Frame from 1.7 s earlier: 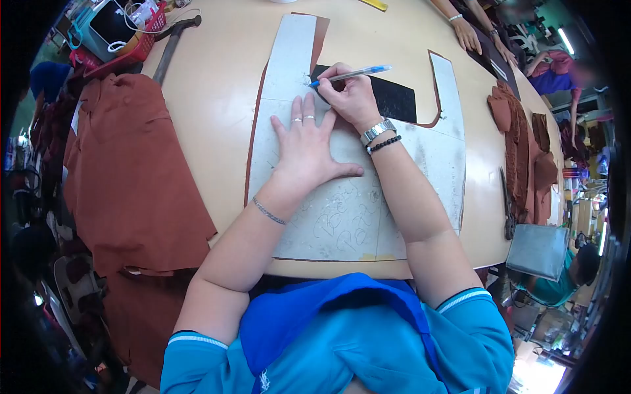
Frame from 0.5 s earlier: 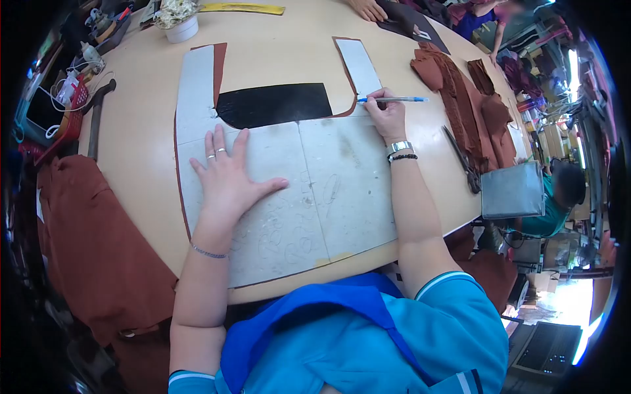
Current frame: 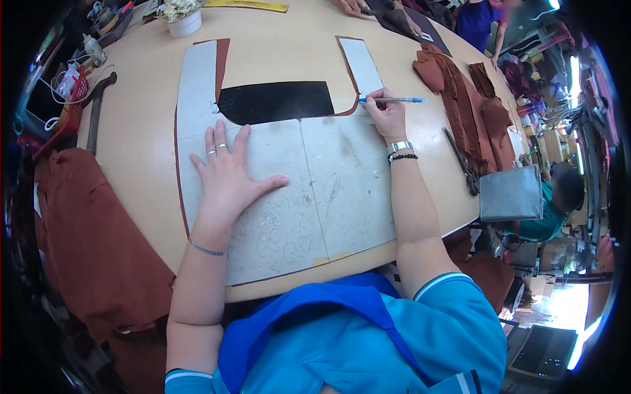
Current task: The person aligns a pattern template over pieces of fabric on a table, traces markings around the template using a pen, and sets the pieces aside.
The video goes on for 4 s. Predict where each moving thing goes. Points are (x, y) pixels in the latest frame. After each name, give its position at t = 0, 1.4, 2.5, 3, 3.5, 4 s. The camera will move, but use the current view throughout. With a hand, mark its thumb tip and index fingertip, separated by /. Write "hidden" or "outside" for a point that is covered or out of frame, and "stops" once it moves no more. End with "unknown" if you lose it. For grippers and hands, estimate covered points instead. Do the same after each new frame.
blue ballpoint pen: (389, 99) (500, 204) (379, 179) (378, 184) (386, 181) (416, 123)
pale grey pattern template: (310, 187) (441, 117) (447, 138) stops
rust-brown fabric panel: (222, 61) (298, 189) (175, 379) outside stops
rust-brown fabric panel: (99, 241) (99, 241) (99, 241) (97, 243) (78, 239) (210, 144)
left hand: (283, 183)/(240, 128) (206, 167)/(175, 156) outside (164, 322)/(149, 312) (70, 245)/(67, 241) (195, 134)/(189, 104)
right hand: (367, 98)/(367, 99) (495, 176)/(497, 165) (360, 170)/(360, 149) (361, 174)/(362, 154) (370, 156)/(357, 143) (388, 71)/(376, 51)

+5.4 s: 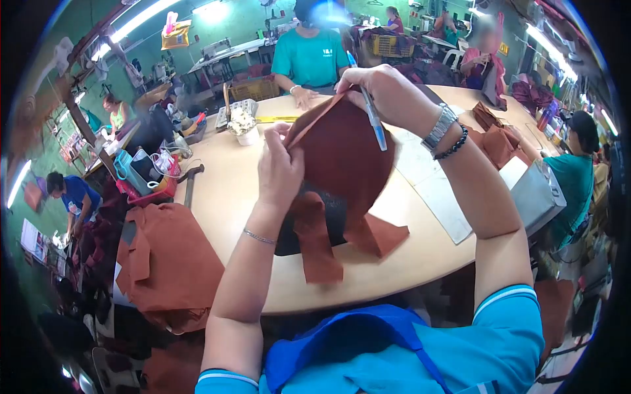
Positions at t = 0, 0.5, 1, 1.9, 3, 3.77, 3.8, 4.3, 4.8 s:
blue ballpoint pen: (367, 100) (402, 101) (360, 135) (441, 90) (402, 216) (495, 214) (495, 213) (533, 148) (468, 120)
pale grey pattern template: (434, 182) (434, 182) (434, 182) (434, 182) (434, 182) (448, 172) (447, 172) (476, 128) (369, 148)
rust-brown fabric panel: (340, 158) (358, 156) (349, 175) (338, 156) (322, 201) (336, 232) (336, 232) (355, 147) (355, 147)
left hand: (299, 140)/(284, 129) (259, 141)/(262, 142) (344, 164)/(316, 150) (250, 152)/(248, 153) (280, 246)/(280, 243) (278, 285)/(282, 278) (278, 285)/(282, 278) (293, 286)/(280, 281) (277, 193)/(293, 194)
right hand: (347, 94)/(346, 89) (372, 103)/(369, 97) (342, 135)/(342, 130) (403, 93)/(405, 92) (393, 213)/(393, 210) (485, 209)/(489, 209) (486, 207)/(489, 207) (507, 117)/(506, 111) (425, 102)/(410, 102)

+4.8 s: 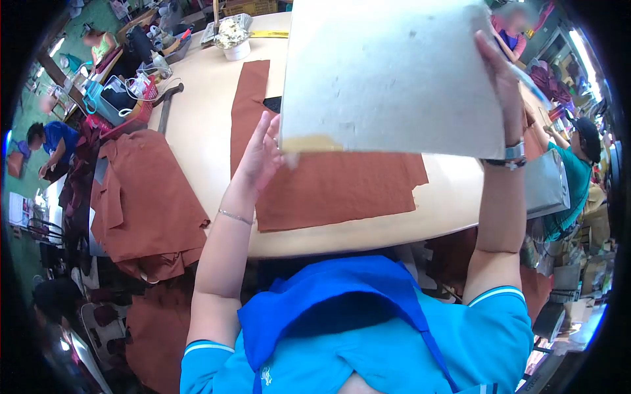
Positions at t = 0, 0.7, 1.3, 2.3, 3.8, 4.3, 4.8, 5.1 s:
blue ballpoint pen: (525, 81) (427, 161) (424, 157) (431, 158) (359, 102) (348, 109) (343, 91) (290, 89)
pale grey pattern template: (389, 74) (335, 156) (335, 156) (328, 162) (329, 169) (332, 174) stops
left hand: (266, 113)/(285, 115) (245, 172)/(230, 157) (243, 172)/(230, 158) (239, 172)/(231, 160) (312, 130)/(311, 111) (307, 133)/(301, 116) (295, 140)/(279, 120) (296, 141)/(277, 120)
right hand: (481, 40)/(457, 34) (409, 159)/(418, 144) (406, 158)/(417, 140) (416, 155)/(420, 143) (339, 105)/(339, 103) (330, 111)/(332, 112) (321, 91)/(322, 93) (272, 98)/(275, 98)

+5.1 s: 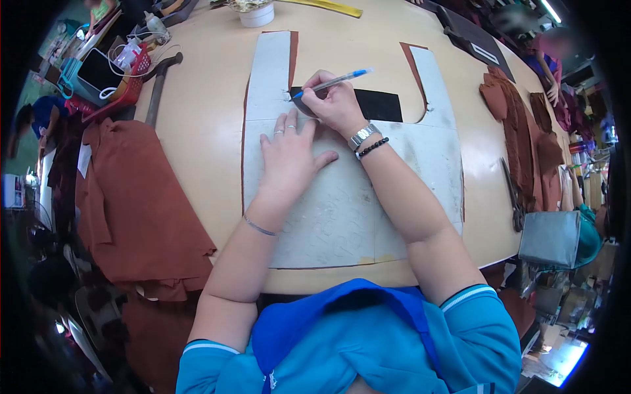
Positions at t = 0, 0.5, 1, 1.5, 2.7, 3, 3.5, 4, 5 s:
blue ballpoint pen: (331, 83) (323, 86) (460, 105) (456, 112) (478, 204) (476, 197) (482, 198) (523, 236) (440, 197)
pale grey pattern template: (357, 192) (357, 192) (357, 192) (357, 192) (364, 183) (367, 183) (368, 185) (423, 168) (504, 157)
rust-brown fabric panel: (412, 65) (412, 65) (412, 65) (412, 65) (412, 65) (412, 65) (412, 65) (412, 65) (134, 371)
left hand: (331, 156)/(309, 123) (331, 155)/(309, 119) (331, 155)/(312, 122) (332, 156)/(311, 122) (283, 171)/(254, 140) (285, 170)/(253, 137) (284, 167)/(250, 138) (266, 156)/(236, 135) (110, 370)/(107, 362)
right hand: (306, 92)/(308, 92) (300, 96)/(304, 95) (436, 98)/(436, 99) (436, 109)/(437, 111) (462, 188)/(468, 174) (459, 187)/(469, 169) (471, 185)/(481, 167) (520, 200)/(528, 186) (424, 187)/(430, 166)

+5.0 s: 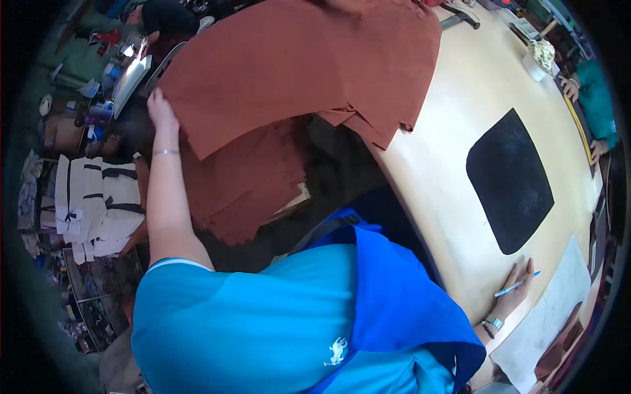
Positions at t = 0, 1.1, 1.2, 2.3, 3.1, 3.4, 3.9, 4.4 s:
blue ballpoint pen: (517, 284) (516, 284) (516, 284) (581, 238) hidden (544, 271) (498, 320) (526, 334)
rust-brown fabric panel: (276, 74) (237, 157) (262, 127) stops
rust-brown fabric panel: (394, 79) (394, 79) (394, 79) (601, 223) hidden (558, 195) (519, 228) (512, 237)
left hand: (156, 88)/(161, 84) (262, 152)/(252, 135) (270, 135)/(257, 115) (596, 139)/(603, 142) unknown
right hand: (518, 266)/(531, 260) (519, 268)/(530, 262) (519, 268)/(530, 261) (583, 220)/(593, 200) unknown

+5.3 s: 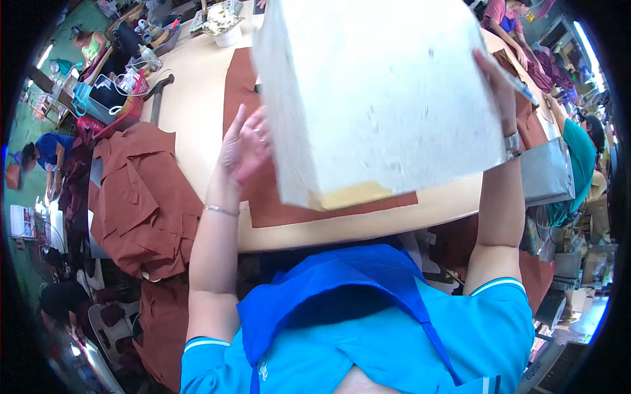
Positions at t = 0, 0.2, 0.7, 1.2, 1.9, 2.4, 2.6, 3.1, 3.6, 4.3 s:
blue ballpoint pen: (515, 84) (480, 130) (440, 155) (438, 155) (434, 152) (444, 154) (444, 156) (446, 156) (444, 165) (437, 133)
pale grey pattern template: (380, 98) (335, 128) (337, 112) (334, 100) (346, 117) (354, 138) (355, 140) (282, 147) (296, 140) (331, 129)
left hand: (241, 107)/(270, 106) (227, 144)/(220, 134) (238, 154)/(224, 141) (237, 155)/(224, 142) (236, 155)/(225, 143) (229, 155)/(222, 142) (230, 155)/(223, 141) (233, 154)/(225, 142) (232, 155)/(222, 143) (306, 115)/(305, 99)
right hand: (477, 53)/(456, 50) (446, 114)/(437, 108) (415, 149)/(424, 134) (413, 149)/(422, 134) (413, 150)/(422, 135) (422, 149)/(426, 139) (423, 150)/(427, 140) (422, 150)/(427, 139) (420, 149)/(424, 140) (431, 112)/(413, 114)

